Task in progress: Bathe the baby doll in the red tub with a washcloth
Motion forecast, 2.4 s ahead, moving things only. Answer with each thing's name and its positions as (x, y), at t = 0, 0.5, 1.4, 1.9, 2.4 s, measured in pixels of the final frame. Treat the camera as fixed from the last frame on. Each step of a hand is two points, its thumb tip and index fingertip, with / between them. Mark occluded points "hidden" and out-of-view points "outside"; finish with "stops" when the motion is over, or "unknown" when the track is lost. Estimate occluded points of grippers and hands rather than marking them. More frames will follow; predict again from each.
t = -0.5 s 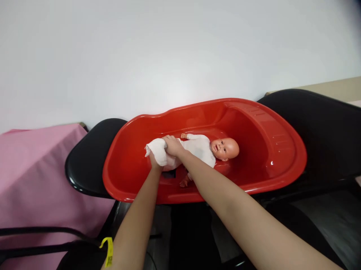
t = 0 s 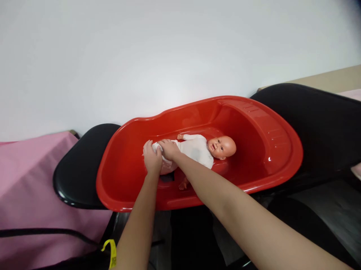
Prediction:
right hand: (159, 150)/(157, 148) (160, 150)/(159, 150) (165, 151)/(167, 147) stops

